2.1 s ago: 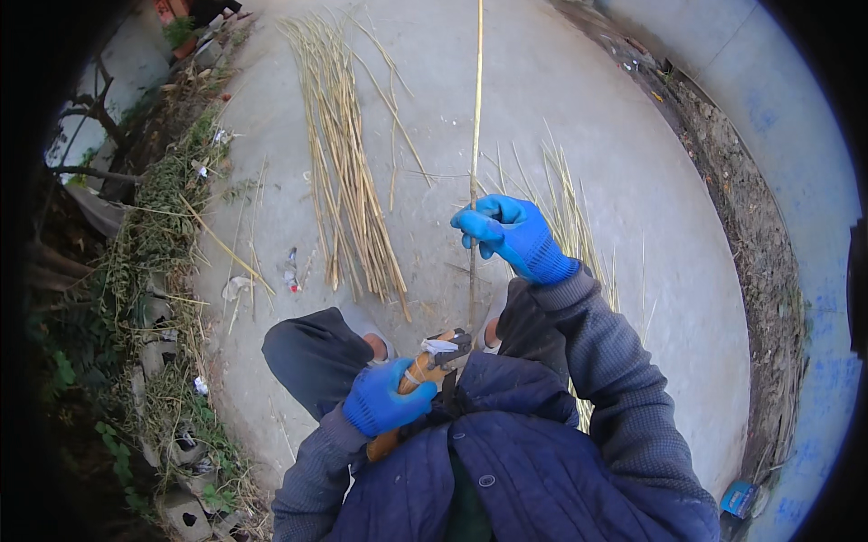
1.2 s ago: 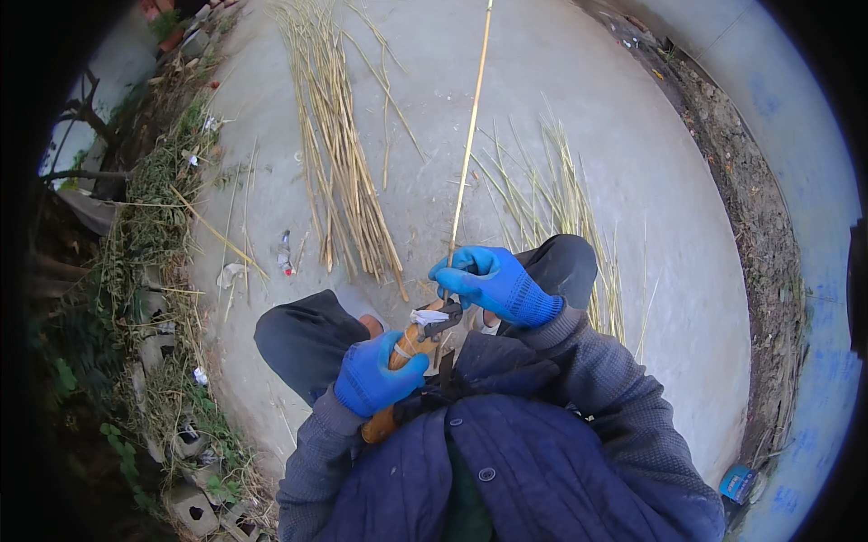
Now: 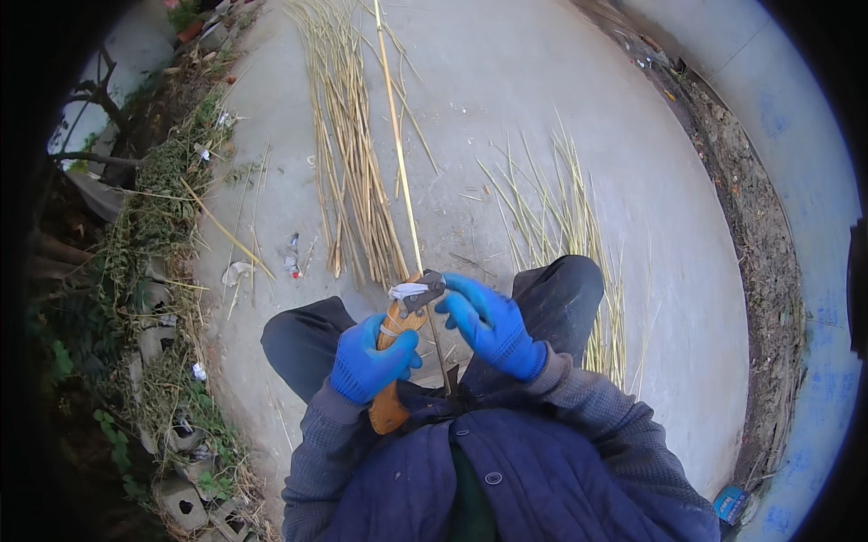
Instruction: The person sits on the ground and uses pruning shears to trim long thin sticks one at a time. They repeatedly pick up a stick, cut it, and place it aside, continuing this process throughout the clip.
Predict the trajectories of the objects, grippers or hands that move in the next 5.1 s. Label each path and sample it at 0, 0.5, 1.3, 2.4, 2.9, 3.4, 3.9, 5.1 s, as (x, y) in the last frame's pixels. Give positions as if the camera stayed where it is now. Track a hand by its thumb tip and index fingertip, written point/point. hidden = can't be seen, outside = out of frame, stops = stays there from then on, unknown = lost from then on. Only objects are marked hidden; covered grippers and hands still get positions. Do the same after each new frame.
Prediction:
wooden-handled cutting tool: (395, 332) (413, 323) (340, 212) (270, 230) (148, 268) (233, 248) (307, 225) (300, 209)
long thin straight stick: (401, 163) (382, 164) (370, 194) (354, 232) (695, 327) (653, 434) hidden hidden
left hand: (411, 334)/(410, 328) (418, 305)/(420, 304) (334, 181)/(343, 184) (256, 200)/(264, 199) (133, 248)/(137, 246) (225, 222)/(232, 215) (303, 197)/(311, 194) (309, 207)/(313, 214)
right hand: (449, 298)/(441, 276) (446, 329)/(448, 321) (572, 353)/(572, 321) (551, 346)/(550, 334) (721, 374)/(720, 372) (667, 487)/(669, 487) (670, 358)/(676, 356) (460, 227)/(461, 225)

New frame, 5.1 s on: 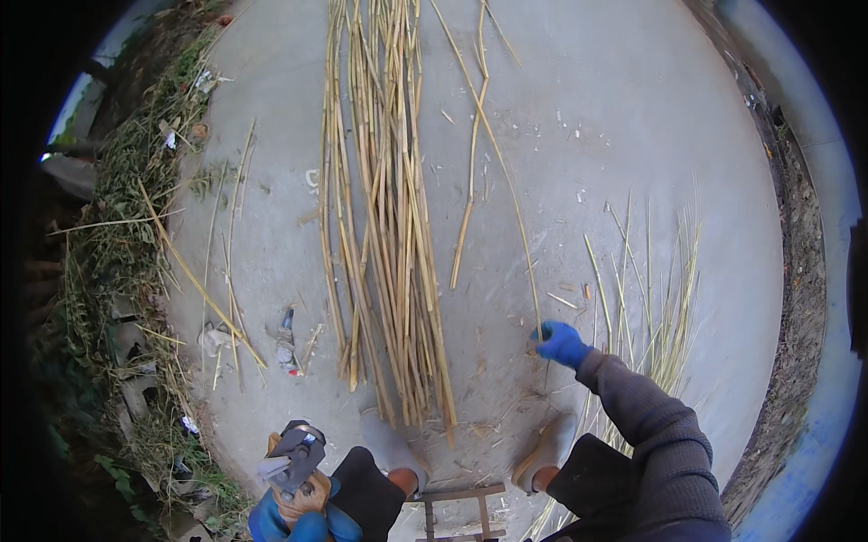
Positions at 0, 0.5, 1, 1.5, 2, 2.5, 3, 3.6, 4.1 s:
wooden-handled cutting tool: (298, 491) outside (332, 514) outside outside outside outside outside outside
long thin slightly curved stick: (507, 176) (606, 467) hidden hidden hidden hidden hidden hidden hidden
left hand: (318, 508)/(323, 482) (340, 539)/(346, 518) (326, 505)/(330, 485) outside outside outside outside outside/(399, 530) outside
right hand: (537, 340)/(537, 331) (576, 350)/(546, 352) outside outside outside outside outside outside outside

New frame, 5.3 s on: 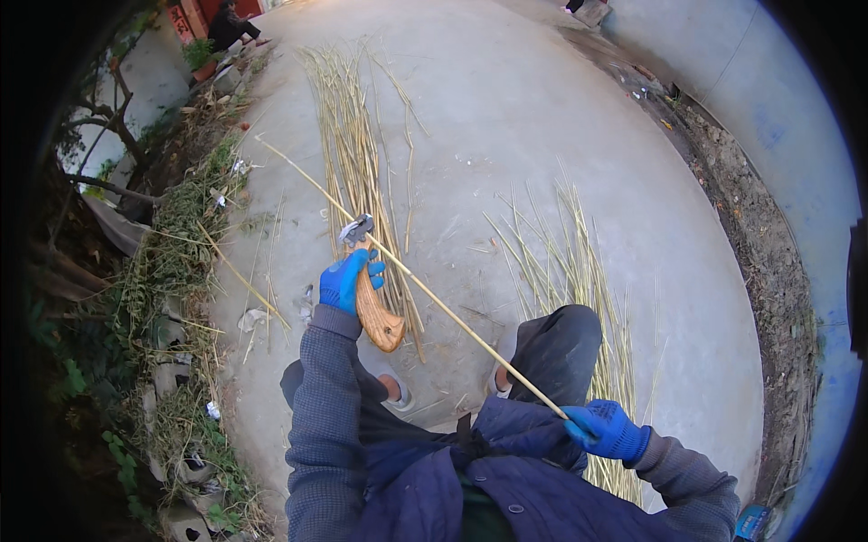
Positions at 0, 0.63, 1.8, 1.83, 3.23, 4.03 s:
wooden-handled cutting tool: (365, 285) (348, 294) (326, 288) (328, 289) (334, 274) (329, 297)
long thin slightly curved stick: (404, 270) (397, 288) hidden hidden hidden hidden
long thin crooked stick: (411, 163) (411, 163) (411, 163) (411, 163) (383, 147) (203, 180)
left hand: (361, 253)/(369, 252) (339, 264)/(345, 261) (324, 254)/(335, 249) (326, 256)/(338, 251) (337, 272)/(345, 281) (321, 266)/(332, 267)
right hand: (564, 428)/(559, 410) (542, 409)/(540, 399) (689, 498)/(692, 498) (692, 478)/(696, 478) (445, 272)/(447, 272) (502, 317)/(486, 328)

